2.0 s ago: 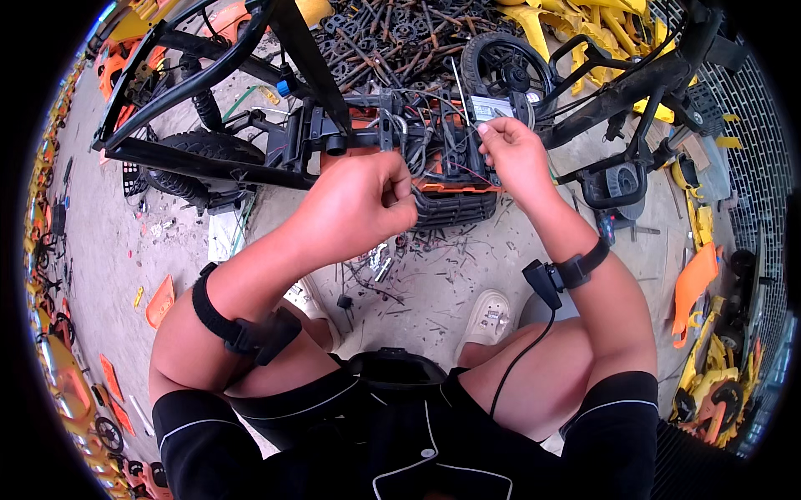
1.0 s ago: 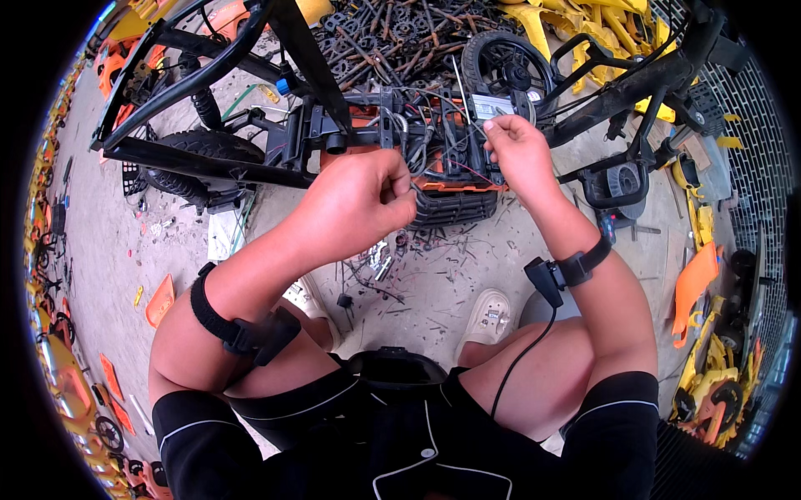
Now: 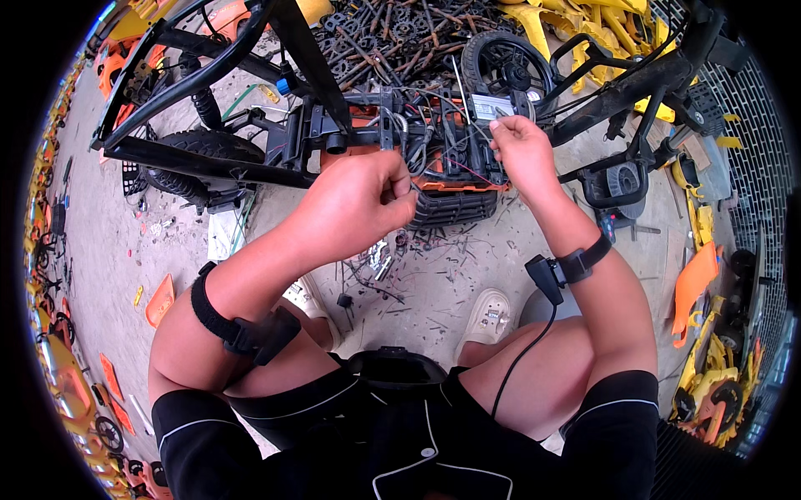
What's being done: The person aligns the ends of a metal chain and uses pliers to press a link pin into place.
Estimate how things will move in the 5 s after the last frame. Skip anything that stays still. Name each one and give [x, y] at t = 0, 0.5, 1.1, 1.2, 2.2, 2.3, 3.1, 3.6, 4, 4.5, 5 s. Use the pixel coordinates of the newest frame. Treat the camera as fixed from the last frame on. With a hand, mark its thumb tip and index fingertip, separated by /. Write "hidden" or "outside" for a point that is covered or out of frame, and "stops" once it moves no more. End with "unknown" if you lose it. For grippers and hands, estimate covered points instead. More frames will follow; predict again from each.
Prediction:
thin metal wire: [451, 159] [451, 159] [456, 161] [455, 163] [466, 187] [474, 185] [448, 146] [485, 132] [433, 132] [411, 153] [434, 162]
left hand: [411, 203]/[392, 199] [410, 203]/[391, 199] [410, 209]/[388, 206] [410, 211]/[388, 208] [402, 246]/[404, 238] [403, 243]/[411, 235] [386, 195]/[377, 183] [424, 167]/[413, 176] [345, 178]/[338, 173] [394, 179]/[387, 145] [410, 180]/[406, 157]
right hand: [491, 124]/[489, 129] [493, 123]/[492, 127] [499, 120]/[498, 125] [499, 120]/[498, 124] [515, 160]/[516, 163] [518, 168]/[521, 170] [516, 115]/[509, 116] [537, 93]/[524, 87] [521, 110]/[507, 97] [441, 142]/[425, 135] [467, 173]/[451, 154]

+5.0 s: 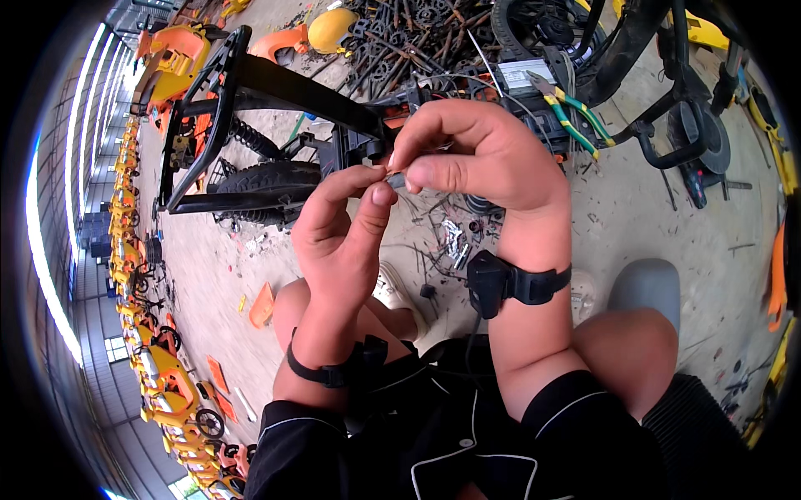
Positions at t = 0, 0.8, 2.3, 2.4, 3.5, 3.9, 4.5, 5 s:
thin metal wire: [392, 172] [386, 197] [395, 208] stops
left hand: [383, 193]/[375, 171] [382, 204]/[373, 191] [390, 202]/[378, 191] [389, 202]/[377, 189] [394, 207]/[384, 191] stops
right hand: [414, 178]/[397, 162] [399, 209]/[393, 193] [394, 217]/[400, 198] [394, 217]/[400, 197] [398, 217]/[400, 197] [398, 219]/[402, 201] stops

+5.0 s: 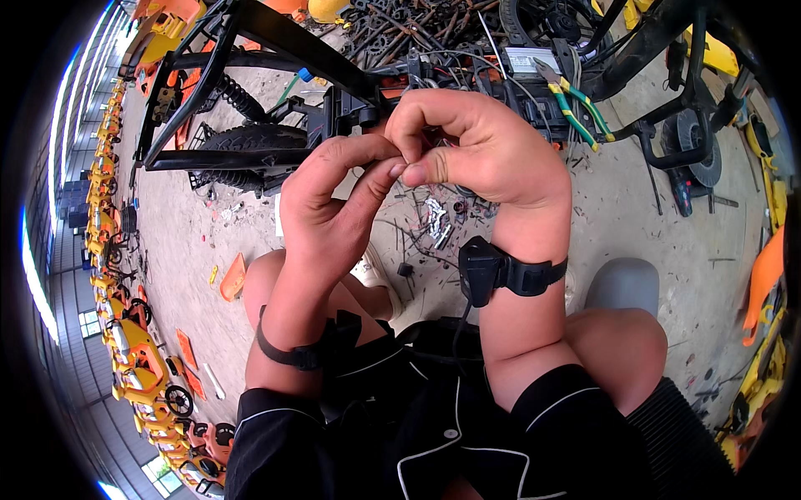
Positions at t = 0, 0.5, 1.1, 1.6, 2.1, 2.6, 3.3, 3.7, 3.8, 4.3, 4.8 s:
thin metal wire: [403, 165] [399, 157] [397, 161] [399, 159] [386, 153] [384, 160] [375, 158] [377, 158] [375, 157] [372, 157] [367, 153]
left hand: [398, 169]/[392, 152] [394, 163]/[389, 144] [391, 164]/[383, 146] [400, 165]/[384, 147] [382, 163]/[371, 145] [383, 174]/[371, 160] [375, 171]/[361, 161] [375, 171]/[368, 159] [375, 169]/[366, 158] [375, 168]/[360, 160] [367, 166]/[359, 154]
right hand: [403, 180]/[413, 161] [399, 176]/[406, 152] [400, 178]/[408, 158] [398, 177]/[412, 155] [392, 170]/[397, 152] [392, 169]/[394, 161] [383, 165]/[388, 158] [381, 164]/[388, 157] [383, 163]/[387, 157] [381, 162]/[383, 156] [376, 160]/[379, 152]

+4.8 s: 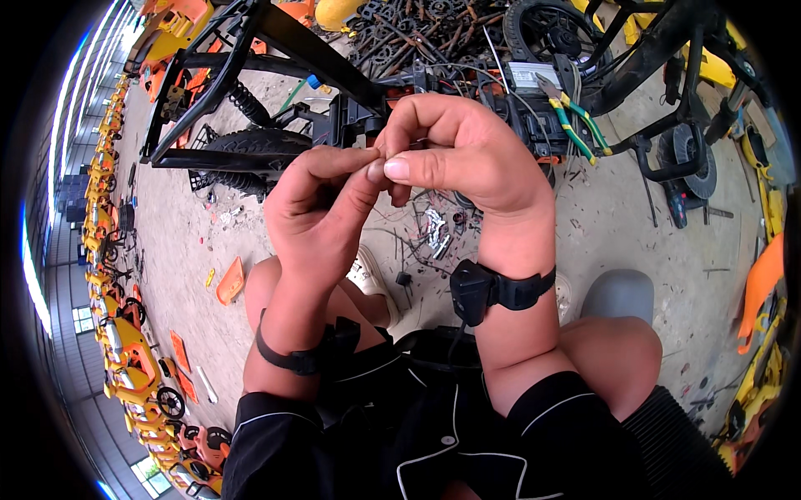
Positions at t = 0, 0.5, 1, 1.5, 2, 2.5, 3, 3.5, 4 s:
thin metal wire: [382, 160] [385, 165] [388, 165] [389, 162] [380, 155] [371, 149] [336, 168] [379, 139] hidden
left hand: [380, 173]/[373, 161] [383, 175]/[371, 166] [384, 188]/[377, 174] [385, 183]/[381, 169] [388, 172]/[374, 154] [377, 163]/[363, 149] [329, 185]/[324, 167] [347, 216]/[368, 225] [355, 205]/[382, 210]
right hand: [391, 167]/[393, 160] [394, 169]/[393, 166] [398, 168]/[400, 161] [400, 164]/[398, 158] [380, 164]/[390, 152] [371, 137]/[374, 140] [352, 132]/[337, 139] [436, 57]/[419, 55] [418, 126]/[410, 129]

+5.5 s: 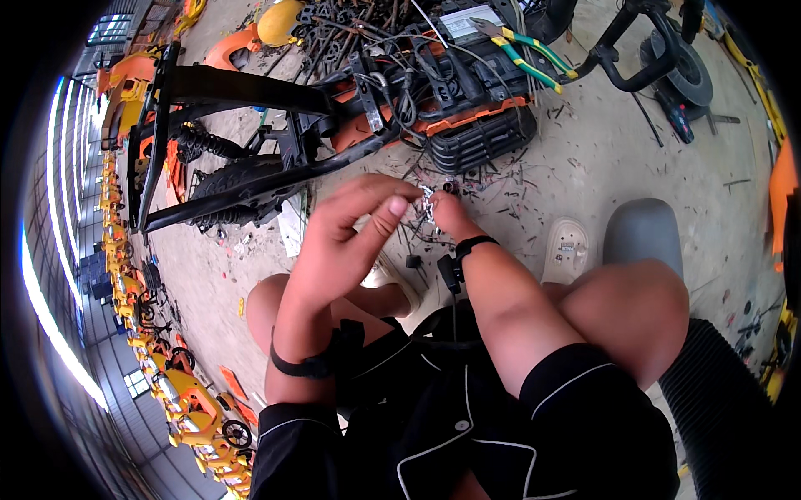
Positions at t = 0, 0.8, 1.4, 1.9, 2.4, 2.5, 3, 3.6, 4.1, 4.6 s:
short silver metal chain: [425, 206] [425, 206] [425, 206] [422, 193] [414, 193] [410, 193] [383, 192] [395, 225] [372, 220] [342, 145]
left hand: [404, 205]/[415, 196] [409, 187]/[409, 178] [385, 210]/[386, 200] [362, 226]/[364, 217] [354, 222]/[353, 211] [344, 213]/[343, 204] [269, 166]/[292, 178] [375, 221]/[363, 221] [449, 227]/[475, 166] [398, 144]/[427, 136]
right hand: [434, 203]/[430, 199] [442, 212]/[445, 209] [434, 213]/[438, 215] [434, 208]/[435, 210] [441, 202]/[450, 196] [437, 194]/[448, 186] [429, 165]/[432, 148] [471, 132]/[460, 122] [474, 149]/[461, 145] [449, 87]/[448, 84]

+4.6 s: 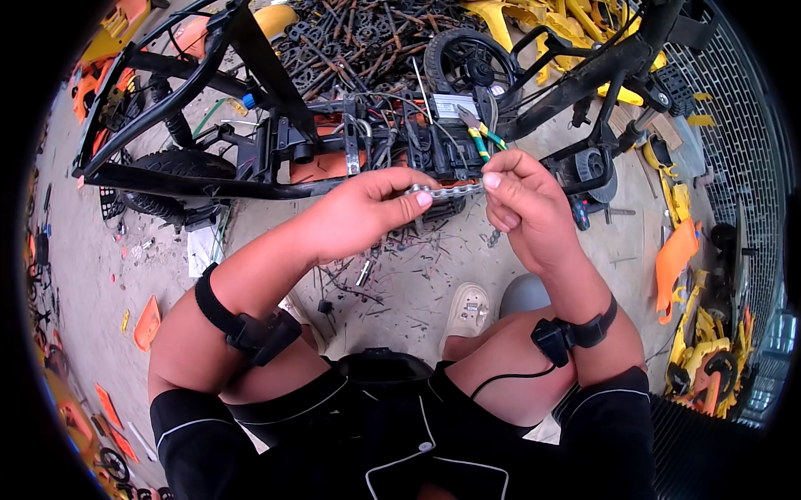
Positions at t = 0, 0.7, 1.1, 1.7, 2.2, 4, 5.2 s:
short silver metal chain: [448, 191] [438, 197] [431, 188] [444, 209] [436, 218] [428, 255] [401, 296]
left hand: [430, 199]/[438, 198] [403, 163]/[429, 164] [382, 187]/[386, 188] [415, 229]/[424, 231] [418, 226]/[428, 222] [420, 256]/[429, 234] [396, 264]/[422, 240]
right hand: [495, 175]/[487, 171] [411, 231]/[412, 199] [454, 200]/[449, 184] [453, 220]/[451, 189] [446, 235]/[439, 200] [423, 244]/[427, 218] [451, 203]/[405, 209]

